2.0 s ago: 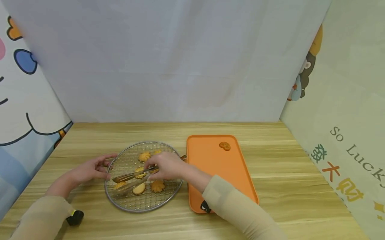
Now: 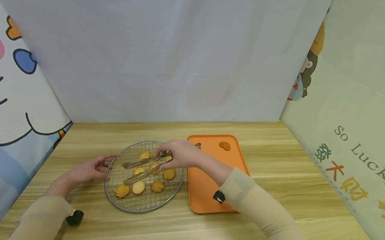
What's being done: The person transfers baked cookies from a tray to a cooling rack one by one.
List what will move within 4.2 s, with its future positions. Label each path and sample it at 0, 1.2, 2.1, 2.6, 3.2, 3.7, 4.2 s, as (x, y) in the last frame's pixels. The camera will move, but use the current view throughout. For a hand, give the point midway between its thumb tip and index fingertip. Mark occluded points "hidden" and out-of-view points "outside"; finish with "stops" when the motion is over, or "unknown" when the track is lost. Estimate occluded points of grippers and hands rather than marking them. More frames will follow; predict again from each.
metal tongs: (158, 162) (191, 141) (221, 140) (234, 141) (242, 143) (245, 146) (246, 145)
right hand: (157, 161) (188, 142) (215, 141) (226, 142) (233, 143) (236, 146) (237, 145)

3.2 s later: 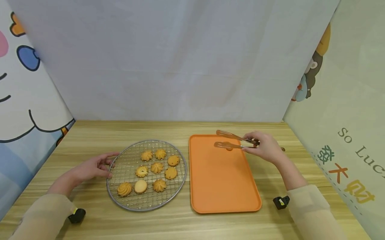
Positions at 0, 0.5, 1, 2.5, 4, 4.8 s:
metal tongs: (247, 143) (249, 146) (250, 146) (250, 146) (232, 132) (209, 124)
brown pretzel-shaped cookie: (227, 145) (227, 145) (227, 145) (228, 145) (205, 131) (181, 125)
right hand: (237, 143) (240, 146) (241, 145) (243, 145) (225, 132) (206, 125)

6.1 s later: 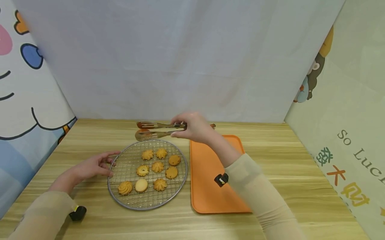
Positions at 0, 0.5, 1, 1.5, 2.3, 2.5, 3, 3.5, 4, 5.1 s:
metal tongs: (170, 129) (159, 141) (152, 148) (150, 157) (151, 157) (151, 157) (158, 150) (170, 144) (188, 141) (233, 142)
brown pretzel-shaped cookie: (143, 133) (132, 145) (126, 151) (128, 163) (129, 163) stops
right hand: (170, 130) (158, 141) (151, 148) (151, 155) (151, 155) (152, 155) (157, 149) (168, 144) (185, 140) (226, 143)

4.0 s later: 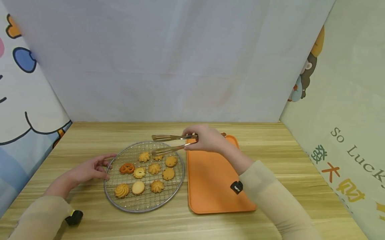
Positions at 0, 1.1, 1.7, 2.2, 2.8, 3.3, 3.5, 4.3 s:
metal tongs: (185, 142) (229, 143) (248, 144) (258, 145) (264, 144) stops
right hand: (182, 141) (222, 143) (241, 144) (249, 144) (256, 144) stops

